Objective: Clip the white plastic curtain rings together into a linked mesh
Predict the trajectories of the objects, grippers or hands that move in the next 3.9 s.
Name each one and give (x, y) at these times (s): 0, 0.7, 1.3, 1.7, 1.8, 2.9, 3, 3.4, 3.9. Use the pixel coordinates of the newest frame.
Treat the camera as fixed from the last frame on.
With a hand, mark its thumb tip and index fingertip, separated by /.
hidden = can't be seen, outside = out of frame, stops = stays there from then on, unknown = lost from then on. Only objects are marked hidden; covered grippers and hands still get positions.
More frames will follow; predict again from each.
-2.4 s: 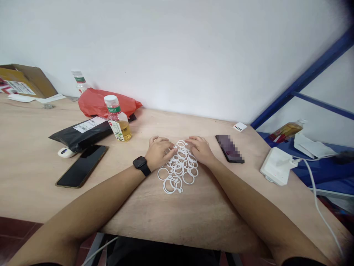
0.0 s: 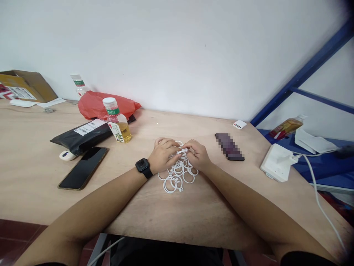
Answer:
pile of white plastic curtain rings: (179, 171) (182, 163) (180, 165) (181, 168) (181, 168) (181, 180) stops
left hand: (180, 155)/(182, 151) (182, 173)/(182, 151) (178, 165)/(175, 144) (180, 170)/(180, 147) (179, 171)/(180, 146) (182, 170)/(183, 148) (181, 163)/(181, 149) (177, 151)/(176, 152) (180, 155)/(181, 153)
right hand: (188, 150)/(182, 151) (188, 144)/(185, 143) (181, 151)/(177, 144) (188, 146)/(176, 148) (190, 145)/(177, 148) (187, 146)/(182, 148) (184, 153)/(182, 151) (183, 161)/(184, 161) (182, 153)/(181, 154)

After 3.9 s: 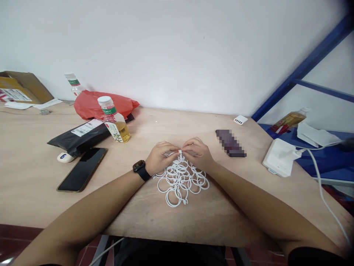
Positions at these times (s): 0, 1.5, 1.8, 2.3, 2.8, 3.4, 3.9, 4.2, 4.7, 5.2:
white plastic curtain ring: (180, 155) (188, 143) (193, 139) stops
white plastic curtain ring: hidden hidden hidden (179, 152) (179, 151) (181, 149) (185, 146) (181, 145) (178, 148) (180, 151)
white plastic curtain ring: hidden hidden hidden hidden hidden (172, 147) (170, 145) (171, 155) hidden hidden
left hand: (180, 153)/(181, 151) (175, 149)/(176, 148) (175, 160)/(176, 159) (179, 159)/(179, 152) (180, 159)/(177, 147) (169, 144)/(170, 141) (166, 143)/(170, 140) (170, 150)/(173, 149) (178, 153)/(180, 142) (179, 153)/(180, 150)
right hand: (182, 151)/(181, 152) (190, 140)/(188, 141) (196, 137)/(195, 137) (184, 150)/(182, 149) (186, 150)/(183, 150) (189, 148)/(188, 149) (192, 145)/(192, 147) (189, 146)/(189, 146) (185, 150)/(183, 150) (182, 152)/(180, 153)

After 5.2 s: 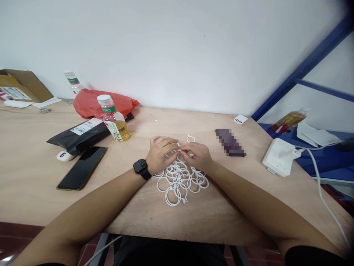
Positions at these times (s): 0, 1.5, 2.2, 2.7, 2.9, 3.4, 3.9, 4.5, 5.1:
white plastic curtain ring: (179, 151) (180, 153) (193, 137) (197, 138) stops
white plastic curtain ring: hidden hidden (172, 154) (172, 152) (173, 147) (177, 147) (177, 146) (178, 147) (187, 140)
left hand: (179, 152)/(180, 149) (179, 151)/(179, 151) (170, 151)/(175, 151) (171, 155)/(172, 157) (172, 149)/(173, 150) (175, 149)/(176, 149) (177, 150)/(178, 149) (178, 149)/(178, 149) (177, 155)/(178, 152)
right hand: (182, 152)/(180, 152) (182, 150)/(180, 152) (193, 138)/(191, 137) (182, 150)/(179, 151) (182, 152)/(177, 150) (180, 151)/(177, 149) (181, 150)/(178, 149) (181, 149)/(178, 148) (190, 140)/(187, 138)

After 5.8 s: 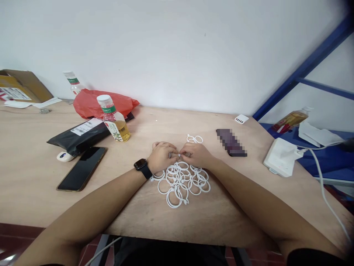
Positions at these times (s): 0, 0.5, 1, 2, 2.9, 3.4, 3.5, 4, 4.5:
white plastic curtain ring: (180, 155) (181, 152) (181, 151) (186, 142) (186, 142) (186, 142) (186, 142) (186, 142) hidden
white plastic curtain ring: hidden hidden hidden (172, 155) (174, 148) (176, 149) (176, 149) (178, 148) (186, 141)
left hand: (178, 157)/(178, 155) (179, 150)/(180, 151) (179, 149)/(179, 150) (170, 158)/(170, 159) (178, 151)/(177, 148) (179, 151)/(178, 151) (179, 151)/(177, 151) (178, 149)/(177, 149) (167, 156)/(169, 154)
right hand: (182, 155)/(180, 155) (182, 150)/(181, 150) (183, 148)/(180, 150) (182, 151)/(180, 150) (181, 150)/(179, 151) (181, 152)/(179, 152) (181, 152)/(179, 152) (179, 150)/(176, 147) (191, 140)/(186, 138)

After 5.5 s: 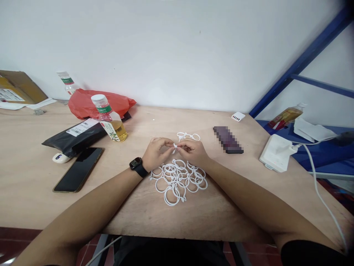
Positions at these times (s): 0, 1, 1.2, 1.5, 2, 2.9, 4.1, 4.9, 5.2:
white plastic curtain ring: (175, 148) (176, 145) (182, 140) (179, 138) (179, 138) (179, 138) hidden hidden hidden
white plastic curtain ring: hidden hidden (180, 164) (180, 161) (177, 148) (176, 150) (181, 135) hidden hidden
left hand: (175, 148)/(174, 145) (175, 148)/(175, 146) (173, 157)/(175, 155) (173, 158)/(175, 157) (175, 149)/(175, 147) (175, 149)/(177, 149) (174, 157)/(176, 156) (176, 151)/(177, 149) (175, 149)/(176, 148)
right hand: (178, 147)/(175, 147) (179, 145)/(177, 146) (186, 139)/(184, 137) (183, 142)/(181, 140) (179, 147)/(177, 147) stops

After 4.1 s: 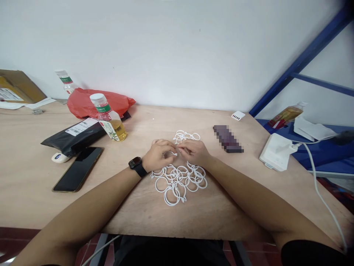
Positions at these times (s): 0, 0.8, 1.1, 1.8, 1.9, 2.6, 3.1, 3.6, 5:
white plastic curtain ring: (173, 154) (174, 151) (174, 149) (175, 152) (175, 151) (175, 151) (175, 152) (176, 145) hidden
left hand: (174, 156)/(176, 155) (176, 150)/(176, 148) (175, 148)/(175, 147) (175, 149)/(177, 148) (175, 149)/(176, 148) (175, 150)/(177, 148) (175, 150)/(177, 150) (175, 148)/(175, 147) (173, 151)/(173, 150)

